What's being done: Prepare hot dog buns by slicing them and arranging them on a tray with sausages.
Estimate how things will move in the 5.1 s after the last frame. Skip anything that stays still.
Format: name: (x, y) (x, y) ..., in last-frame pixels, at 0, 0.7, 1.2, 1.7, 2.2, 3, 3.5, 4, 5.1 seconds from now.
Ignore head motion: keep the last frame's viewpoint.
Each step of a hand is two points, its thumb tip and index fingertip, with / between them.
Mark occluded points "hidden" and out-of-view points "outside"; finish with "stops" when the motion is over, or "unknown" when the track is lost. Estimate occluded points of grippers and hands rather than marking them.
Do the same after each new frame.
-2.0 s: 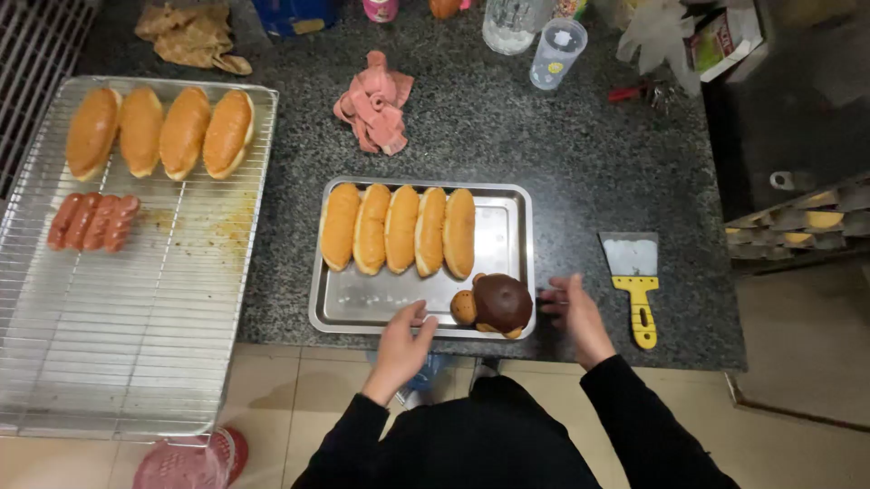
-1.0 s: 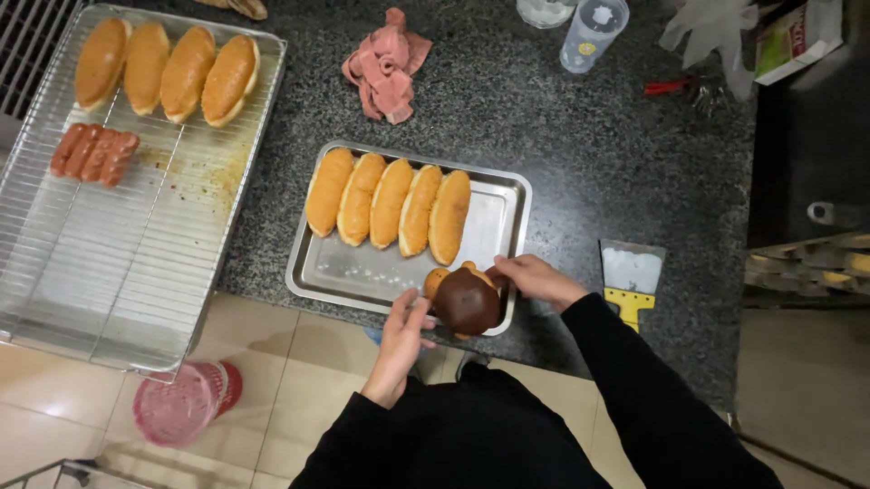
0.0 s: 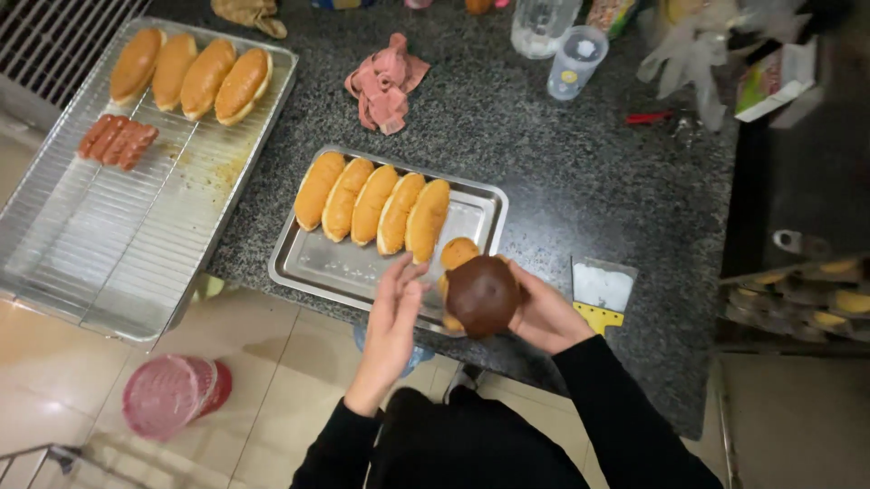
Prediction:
chocolate-topped turtle-shaped bun: (480, 292) (663, 442) outside hidden outside outside outside outside outside
left hand: (411, 288)/(410, 257) outside/(612, 438) outside unknown
right hand: (510, 260)/(487, 259) (739, 468)/(695, 413) outside unknown

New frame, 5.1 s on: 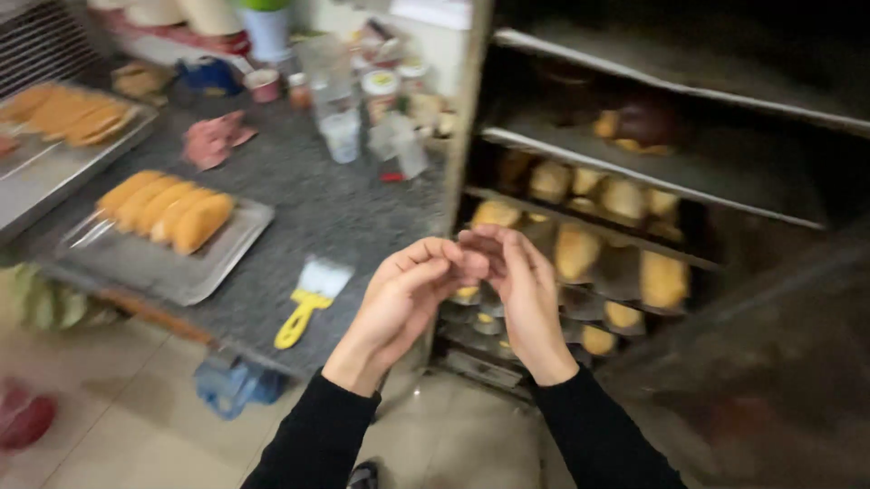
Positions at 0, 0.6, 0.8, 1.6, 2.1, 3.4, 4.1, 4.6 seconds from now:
golden hot dog bun: (201, 223) (201, 223) (201, 223) (201, 223) (214, 226) (318, 216) stops
left hand: (451, 259)/(465, 252) (17, 379)/(39, 370) outside outside (47, 188)/(67, 186) (120, 180)/(132, 178) (125, 194)/(127, 185) (125, 196)/(121, 167)
right hand: (511, 234)/(478, 228) (10, 371)/(28, 371) outside (182, 222)/(217, 216) (191, 217)/(245, 212) (303, 209)/(349, 203) (171, 206)/(223, 200) (171, 214)/(222, 205)

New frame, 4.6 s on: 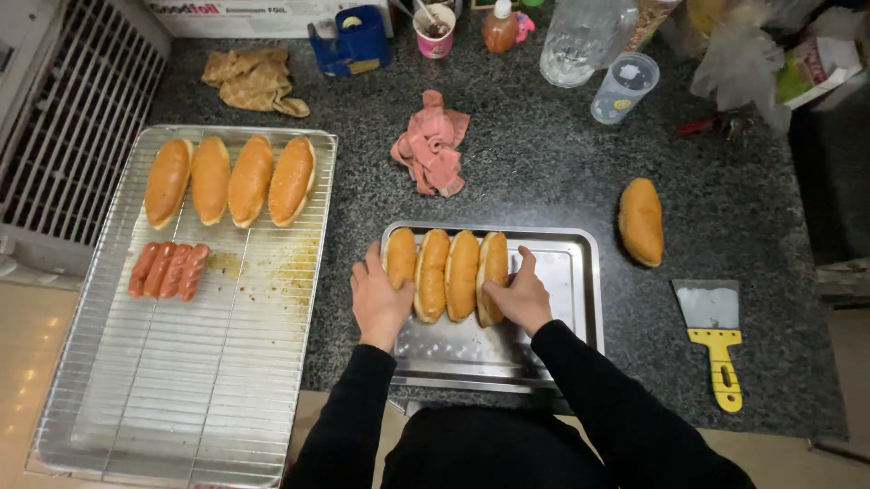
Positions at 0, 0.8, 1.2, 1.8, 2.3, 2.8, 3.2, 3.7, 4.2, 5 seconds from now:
golden hot dog bun: (492, 277) (685, 211) (677, 206) stops
golden hot dog bun: (400, 264) (550, 187) (598, 187) (598, 185) (598, 185) (598, 185) (598, 185) hidden hidden hidden
golden hot dog bun: (432, 274) (432, 274) (432, 274) (432, 274) (431, 271) (429, 267) (541, 186) (553, 186) stops
golden hot dog bun: (462, 274) (462, 274) (462, 274) (462, 274) (460, 271) (508, 259) (635, 231) (585, 183) stops
left hand: (408, 283)/(374, 243) (550, 198)/(521, 146) (603, 194)/(571, 161) (449, 219)/(418, 188) (435, 287)/(405, 254) (425, 278)/(390, 247) (535, 195)/(509, 168) (541, 193)/(531, 186) (551, 191)/(546, 161) (285, 277)/(322, 246)
right hand: (487, 289)/(522, 250) (682, 217)/(732, 188) (670, 209)/(718, 177) (578, 227)/(615, 191) (449, 279)/(485, 238) (505, 262)/(543, 222) (633, 227)/(686, 199) (586, 176)/(635, 138) (516, 196)/(526, 172) (321, 323)/(305, 283)

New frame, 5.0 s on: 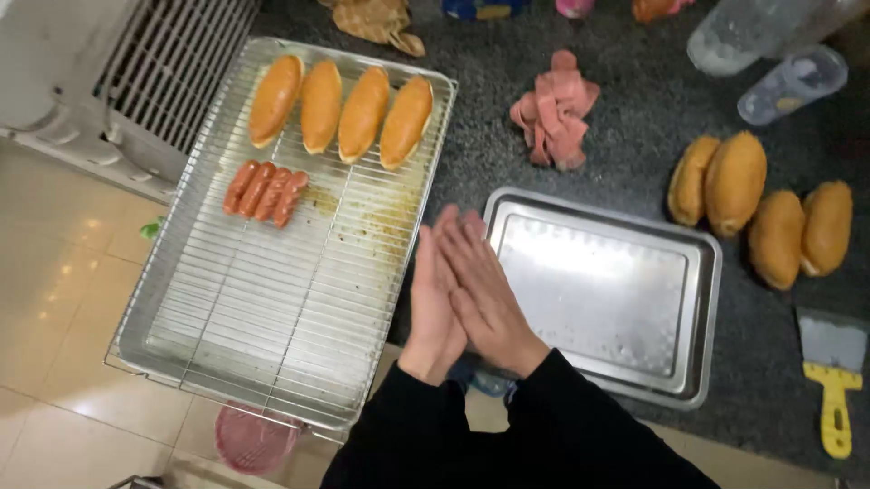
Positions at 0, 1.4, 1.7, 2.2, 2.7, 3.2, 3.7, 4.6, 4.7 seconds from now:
orange plastic basket: hidden (496, 394) (496, 394) (494, 362) (489, 426) (479, 441) (482, 391) (487, 365) (487, 365)
long bread knife: hidden hidden hidden (503, 320) (503, 320) (495, 344) (554, 417) outside outside
left hand: (421, 228)/(452, 201) (493, 480)/(486, 451) (474, 380)/(464, 364) (476, 343)/(461, 333) (461, 408)/(454, 403) (465, 421)/(451, 422) (467, 375)/(453, 370) (446, 402)/(439, 367) (443, 433)/(435, 405)
right hand: (452, 286)/(439, 239) outside (519, 426)/(528, 419) (502, 355)/(523, 349) (489, 416)/(501, 407) (501, 371)/(510, 357) (588, 455)/(599, 449) outside outside

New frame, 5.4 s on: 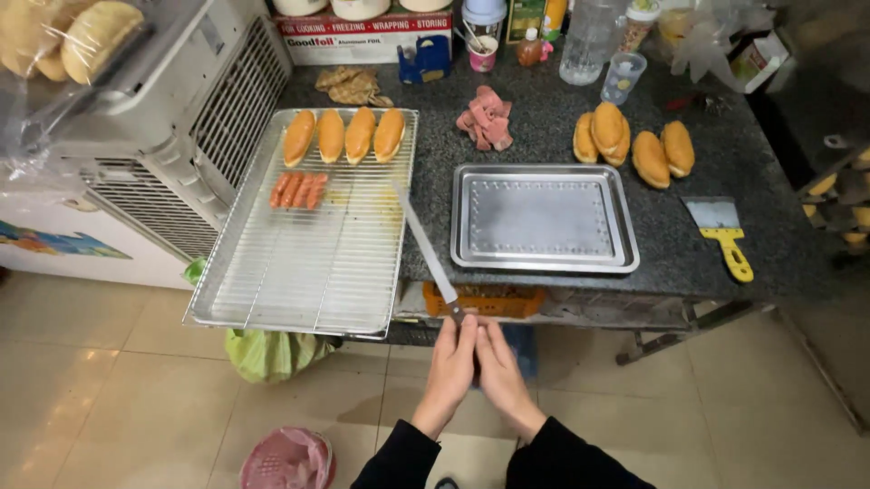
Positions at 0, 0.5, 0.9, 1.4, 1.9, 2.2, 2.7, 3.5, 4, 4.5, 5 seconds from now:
glossy golden hot dog bun: (389, 134) (389, 134) (389, 134) (390, 131) (385, 131) (397, 119) (515, 120) (534, 117) (524, 124) (537, 123) (529, 129)
long bread knife: (435, 265) (396, 216) (364, 186) (323, 164) (312, 171) (332, 150) (508, 87) (535, 89) (523, 99) stops
left hand: (469, 319)/(476, 311) (410, 269)/(413, 266) (383, 243)/(388, 242) (336, 218)/(342, 218) (329, 223)/(335, 223) (350, 208)/(357, 207) (508, 150)/(498, 156) (532, 152)/(523, 155) (524, 162)/(511, 161) (531, 180)/(522, 181) (531, 163)/(518, 165)
right hand: (480, 330)/(467, 320) (512, 206)/(502, 215) (449, 144)/(445, 149) (398, 125)/(405, 133) (384, 120)/(402, 122) (406, 111)/(401, 117) (523, 109)/(504, 117) (538, 110)/(520, 112) (529, 116)/(513, 121) (544, 112)/(527, 117) (534, 121)/(516, 127)

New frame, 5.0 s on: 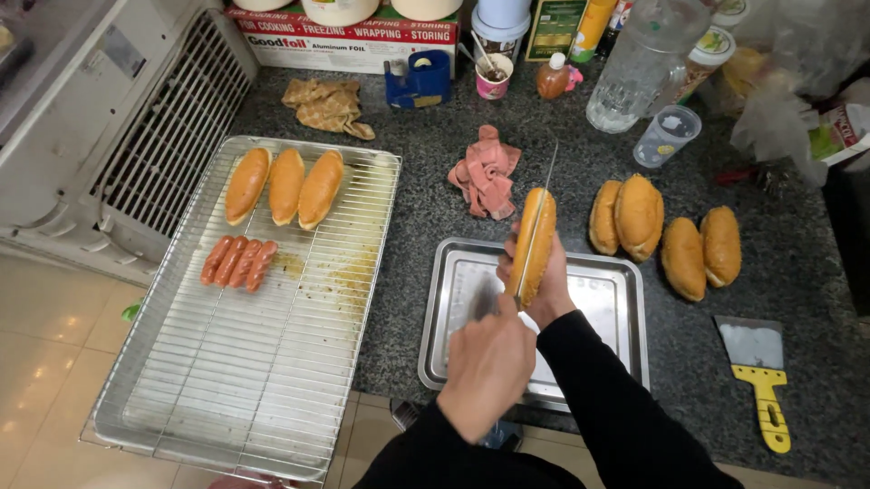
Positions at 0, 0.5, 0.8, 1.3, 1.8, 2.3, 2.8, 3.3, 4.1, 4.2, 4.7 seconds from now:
glossy golden hot dog bun: (531, 246) (534, 243) (532, 243) (524, 243) (540, 232) (536, 233) (537, 227) (524, 237) (552, 254) (530, 282) (505, 301)
long bread knife: (530, 249) (528, 267) (526, 266) (521, 261) (531, 275) (525, 278) (523, 285) (514, 270) (457, 378) (423, 376) (390, 349)
left hand: (524, 326)/(507, 316) (520, 348)/(507, 344) (519, 347)/(505, 342) (526, 335)/(506, 324) (525, 344)/(511, 340) (524, 340)/(508, 331) (517, 357)/(505, 350) (512, 341)/(499, 337) (405, 471)/(423, 457) (384, 459)/(402, 451) (372, 411)/(388, 392)
right hand: (541, 224)/(516, 231) (544, 217)/(522, 222) (545, 210)/(520, 223) (526, 218)/(509, 226) (545, 202)/(528, 215) (538, 207)/(521, 218) (534, 207)/(526, 211) (516, 219)/(511, 222) (569, 232)/(565, 243) (550, 259)/(536, 268) (489, 301)/(522, 270)

